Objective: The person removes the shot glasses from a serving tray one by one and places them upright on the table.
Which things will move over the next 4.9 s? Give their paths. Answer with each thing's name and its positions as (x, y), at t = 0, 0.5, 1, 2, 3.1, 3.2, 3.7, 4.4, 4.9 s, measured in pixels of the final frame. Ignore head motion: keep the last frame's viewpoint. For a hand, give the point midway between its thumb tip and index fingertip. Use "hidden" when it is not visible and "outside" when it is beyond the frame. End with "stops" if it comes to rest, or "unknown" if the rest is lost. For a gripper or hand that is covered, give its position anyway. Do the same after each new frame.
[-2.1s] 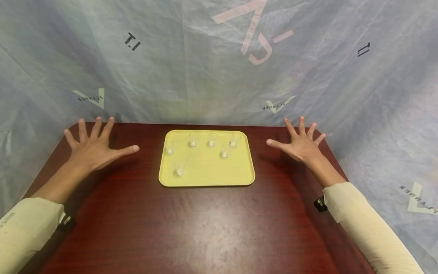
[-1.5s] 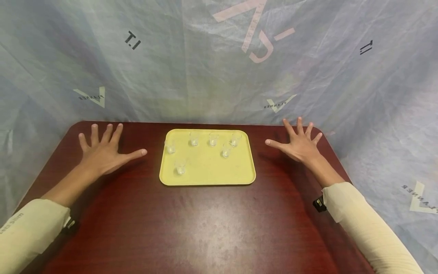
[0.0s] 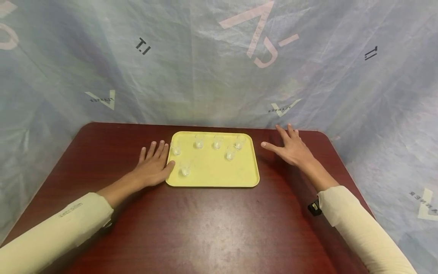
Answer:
clear shot glass: (239, 143) (239, 143) (239, 143) (240, 142) (248, 138) (251, 137) (262, 135) (276, 136) (279, 135)
right hand: (271, 134) (264, 133) (248, 135) (239, 140) (247, 134) (250, 133) (262, 130) (277, 130) (280, 130)

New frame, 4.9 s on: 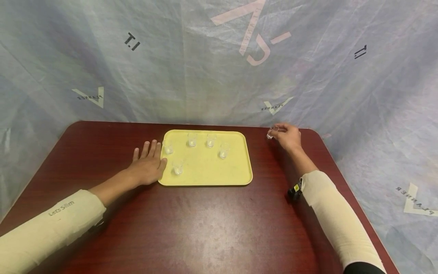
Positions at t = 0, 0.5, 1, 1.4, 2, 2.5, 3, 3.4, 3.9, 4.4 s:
right hand: (272, 128) (273, 127) (274, 129) (276, 133) (271, 138) (257, 143) (242, 145) (230, 147) (222, 149) (222, 149)

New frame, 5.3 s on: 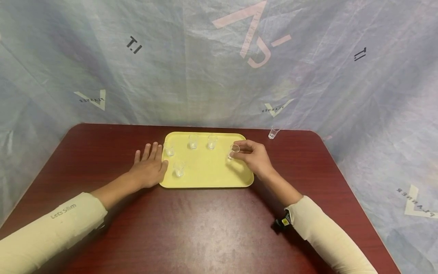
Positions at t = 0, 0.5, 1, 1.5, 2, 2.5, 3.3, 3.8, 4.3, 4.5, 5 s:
clear shot glass: (233, 152) (245, 146) (258, 145) (271, 146) (281, 144) (283, 140) (287, 135) stops
right hand: (233, 149) (246, 142) (260, 140) (274, 141) (283, 140) (285, 136) (288, 131) (289, 133) (289, 138) (289, 139) (279, 144)

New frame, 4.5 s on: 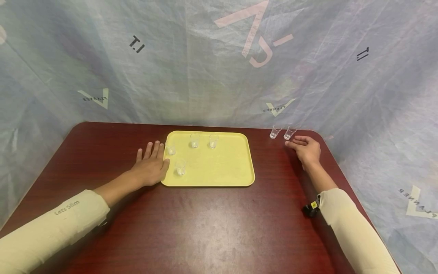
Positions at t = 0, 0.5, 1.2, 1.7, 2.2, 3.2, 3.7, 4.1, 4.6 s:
clear shot glass: (212, 142) (212, 142) (212, 142) (212, 142) (212, 142) (213, 141) (212, 142) (215, 144) (224, 145)
right hand: (291, 139) (281, 144) (258, 142) (241, 141) (225, 140) (212, 138) (210, 139) (212, 140) (222, 140)

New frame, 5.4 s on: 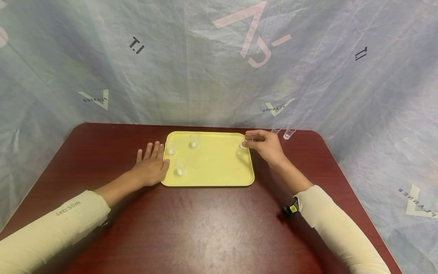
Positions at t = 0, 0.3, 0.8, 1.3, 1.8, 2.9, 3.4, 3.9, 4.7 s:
clear shot glass: (246, 142) (250, 142) (261, 143) (274, 145) (285, 146) (302, 143) (303, 138) (302, 135) (302, 135)
right hand: (244, 138) (251, 139) (261, 139) (276, 140) (287, 141) (303, 139) (304, 134) (304, 131) (304, 130)

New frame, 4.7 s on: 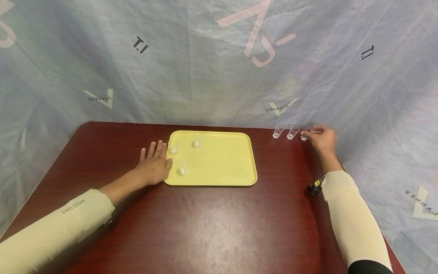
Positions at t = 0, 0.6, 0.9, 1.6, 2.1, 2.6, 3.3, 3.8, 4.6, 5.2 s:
right hand: (308, 130) (308, 135) (309, 138) (302, 145) (287, 145) (271, 146) (252, 149) (239, 155) (218, 160) (206, 161)

